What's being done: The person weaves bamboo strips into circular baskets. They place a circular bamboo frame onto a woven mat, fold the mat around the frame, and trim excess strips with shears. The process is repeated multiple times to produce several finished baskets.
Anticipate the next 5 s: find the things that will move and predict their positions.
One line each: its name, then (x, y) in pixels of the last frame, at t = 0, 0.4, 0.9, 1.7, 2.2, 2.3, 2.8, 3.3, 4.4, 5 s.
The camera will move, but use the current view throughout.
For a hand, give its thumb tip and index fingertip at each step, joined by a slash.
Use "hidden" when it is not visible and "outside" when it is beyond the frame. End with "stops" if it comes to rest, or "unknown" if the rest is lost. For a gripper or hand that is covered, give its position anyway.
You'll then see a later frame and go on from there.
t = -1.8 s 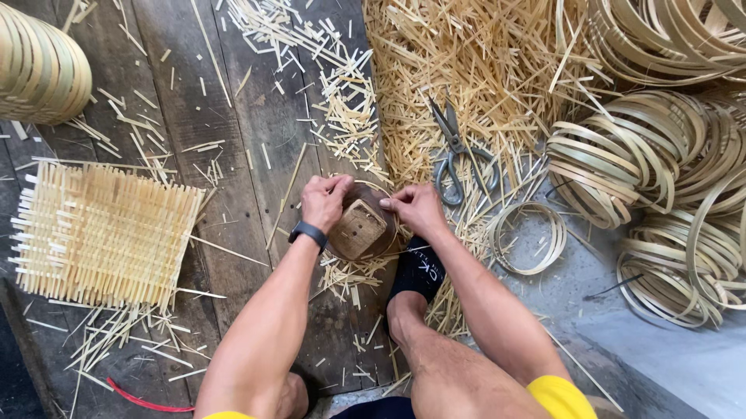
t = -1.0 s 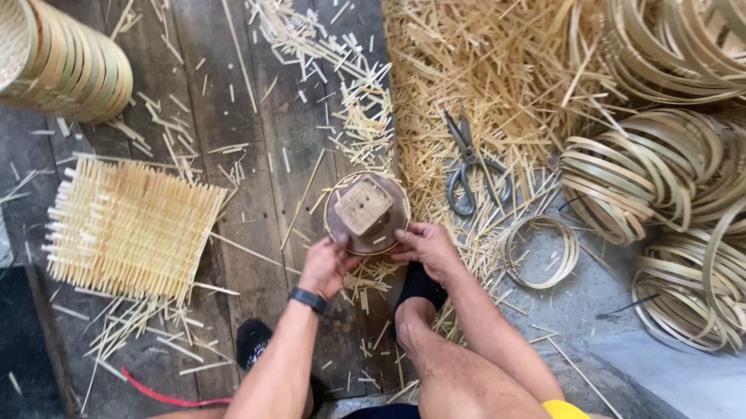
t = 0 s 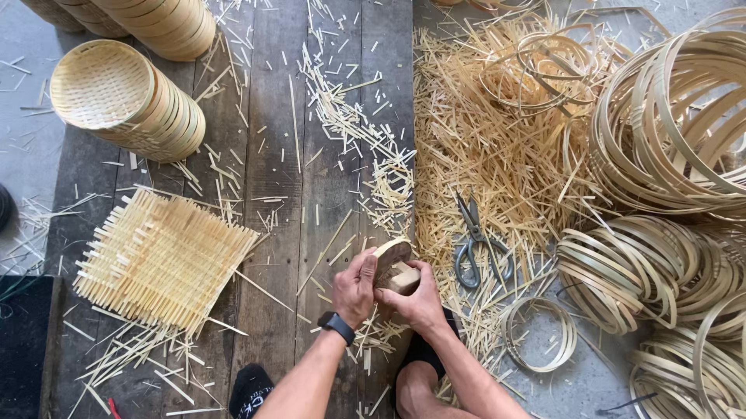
round wooden mold with block handle: (395, 269) (417, 288) (404, 283) (351, 274) (351, 272) (351, 272) hidden hidden hidden hidden
small round bamboo basket: (384, 258) (339, 297) (261, 14) hidden hidden hidden hidden hidden outside outside
woven bamboo mat / basket body: (166, 261) (166, 261) (166, 261) (165, 250) (196, 238) (191, 231) (358, 272) (353, 270) (355, 279) (355, 279)
square woven bamboo mat: hidden hidden hidden (171, 253) (227, 248) stops
thin bamboo hoop: hidden hidden hidden hidden hidden hidden hidden hidden (542, 324) (412, 365)
left hand: (369, 258)/(372, 248) (316, 272)/(315, 278) (359, 265)/(363, 276) (214, 284)/(196, 271) (210, 261)/(207, 254) (192, 259)/(193, 256) (356, 325)/(354, 295) (319, 278)/(314, 270) (396, 277)/(394, 258) (349, 234)/(352, 300)
right hand: (379, 294)/(411, 262) (438, 301)/(435, 269) (427, 296)/(420, 268) (390, 281)/(383, 291) (405, 278)/(393, 280) (408, 275)/(396, 277) (391, 276)/(392, 266) (387, 279)/(393, 272) (571, 325)/(562, 296) (385, 288)/(386, 292)

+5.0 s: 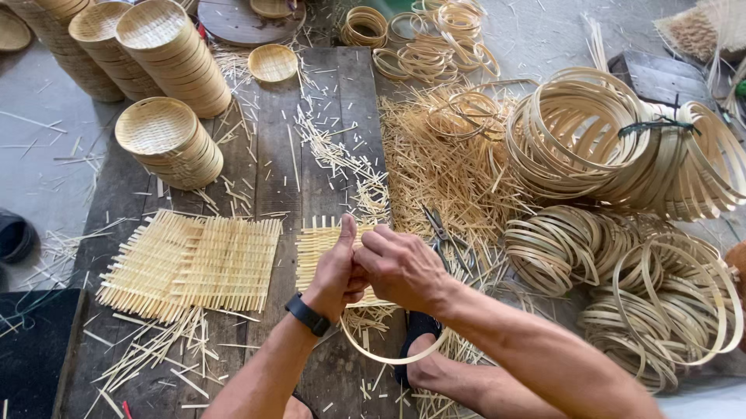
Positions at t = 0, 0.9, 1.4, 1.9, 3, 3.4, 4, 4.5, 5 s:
thin bamboo hoop: (394, 312) (360, 280) (352, 273) (345, 284) (348, 281) (350, 288) (363, 275) stops
left hand: (343, 218)/(347, 267) (324, 236)/(321, 253) (307, 247)/(315, 249) (315, 288)/(311, 282) (318, 285)/(312, 282) (319, 288)/(311, 286) (356, 249)/(357, 250) (352, 249)/(355, 244) (352, 247)/(352, 246)
right hand: (369, 259)/(370, 261) (399, 231)/(399, 257) (386, 256)/(389, 253) (379, 280)/(380, 274) (379, 274)/(382, 270) (375, 277)/(382, 272) (344, 318)/(343, 270) stops

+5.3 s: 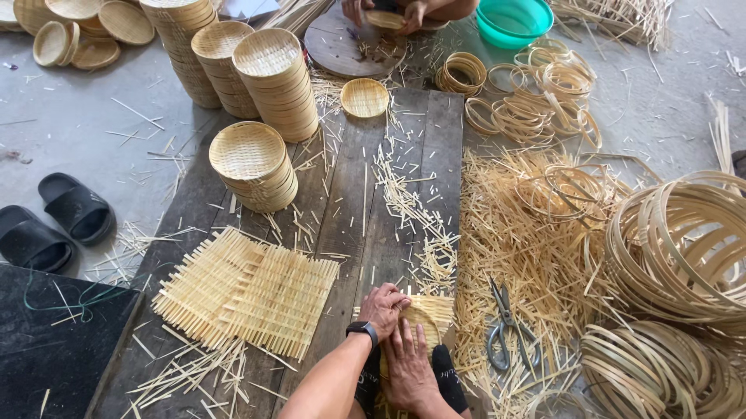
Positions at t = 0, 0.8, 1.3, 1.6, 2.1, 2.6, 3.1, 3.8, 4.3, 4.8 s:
round wooden mold with block handle: hidden hidden hidden (419, 332) (402, 340) (407, 336) (413, 341) (420, 348) (422, 354) (416, 349)
woven bamboo mat / basket body: (413, 328) (401, 346) (391, 352) (427, 342) (414, 333) (415, 326) (421, 332) (428, 338) (427, 345) (421, 343)
metal shears: (507, 324) (507, 324) (507, 324) (507, 324) (494, 333) (496, 371) (469, 358) (459, 351) (465, 353) (457, 352)
thin bamboo hoop: (411, 336) (401, 351) (387, 352) hidden hidden hidden hidden hidden hidden hidden
left hand: (407, 302)/(406, 301) (403, 302)/(400, 305) (402, 326)/(393, 314) (407, 374)/(412, 362) (422, 362)/(391, 315) (397, 366)/(419, 319) (425, 369)/(411, 320) (423, 378)/(427, 328) (405, 381)/(438, 348) (418, 369)/(408, 318)
right hand: (381, 376)/(388, 328) (410, 303)/(407, 313) (462, 330)/(459, 308) (563, 365)/(576, 375) (479, 371)/(500, 356) (478, 388)/(493, 392) (465, 373)/(477, 369) (458, 374)/(475, 357) (463, 378)/(479, 364) (465, 379)/(473, 371)

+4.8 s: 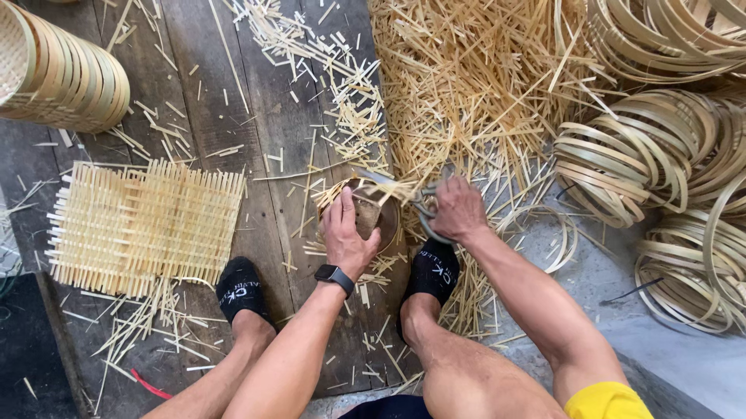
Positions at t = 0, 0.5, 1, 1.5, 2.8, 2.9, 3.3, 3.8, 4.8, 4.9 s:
round wooden mold with block handle: (364, 215) (360, 215) (359, 213) (353, 214) (366, 218) (368, 219) (374, 231) (378, 229) (368, 217) (364, 225)
woven bamboo mat / basket body: (361, 214) (358, 214) (356, 213) (351, 214) (363, 218) (366, 219) (375, 228) (379, 227) (369, 217) (363, 226)
metal shears: (415, 196) (423, 197) (425, 199) (425, 197) (453, 179) (475, 166) (483, 172) stops
left hand: (375, 230)/(343, 185) (377, 237)/(349, 189) (373, 232)/(344, 185) (377, 222)/(332, 187) (366, 248)/(385, 205) (376, 220)/(355, 172) (377, 194)/(372, 186) (340, 182)/(337, 187) (352, 239)/(356, 238) (343, 241)/(346, 236)
right hand: (438, 207)/(446, 195) (444, 206)/(448, 181) (437, 206)/(453, 196) (441, 210)/(452, 176) (454, 194)/(469, 193) (466, 186)/(497, 182) (400, 220)/(404, 216) (406, 223)/(415, 218) (395, 233)/(393, 237) (403, 225)/(403, 221)

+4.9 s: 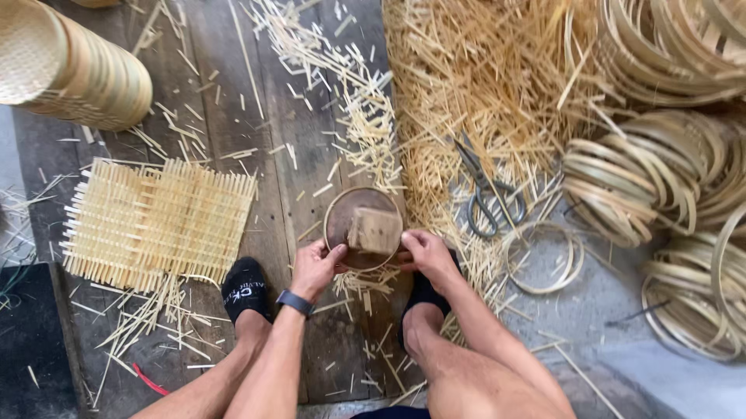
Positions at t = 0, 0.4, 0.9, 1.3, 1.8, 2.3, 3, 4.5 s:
round wooden mold with block handle: (365, 229) (378, 234) (413, 233) (414, 239) (339, 238) (340, 217) hidden hidden
woven bamboo mat / basket body: (364, 229) (368, 220) (322, 232) (234, 74) outside hidden hidden hidden
square woven bamboo mat: (199, 222) (199, 222) (199, 222) (199, 222) (199, 222) (186, 203) (348, 215) (353, 224)
left hand: (345, 246)/(348, 241) (357, 212)/(362, 206) (291, 229)/(295, 230) (278, 180)/(288, 175) (303, 220)/(293, 209) (222, 237)/(197, 214) (310, 229)/(281, 210) (336, 197)/(317, 186)
right hand: (403, 233)/(404, 229) (364, 253)/(390, 217) (414, 242)/(432, 212) (419, 244)/(434, 217) (377, 228)/(376, 235) (380, 225)/(379, 228) (388, 220)/(389, 207) (601, 246)/(606, 253)

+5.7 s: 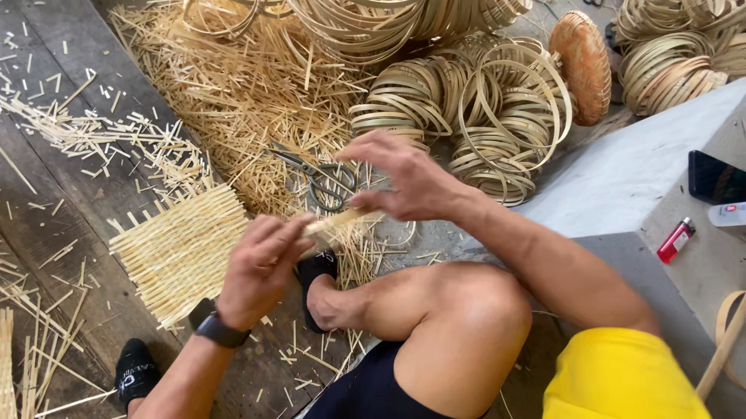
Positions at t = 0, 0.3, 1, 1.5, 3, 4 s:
thin bamboo hoop: (340, 221) (289, 284) (284, 300) (236, 271) hidden hidden
thin bamboo hoop: hidden hidden hidden hidden (403, 219) (257, 278)
left hand: (309, 243)/(312, 214) (218, 245)/(225, 229) (180, 230)/(217, 281) (112, 260)/(207, 240) (164, 264)/(173, 260) (123, 251)/(182, 244)
right hand: (355, 206)/(342, 159) (256, 202)/(261, 210) (236, 268)/(219, 263) (233, 238)/(225, 207) (388, 239)/(387, 232) (236, 230)/(227, 226)

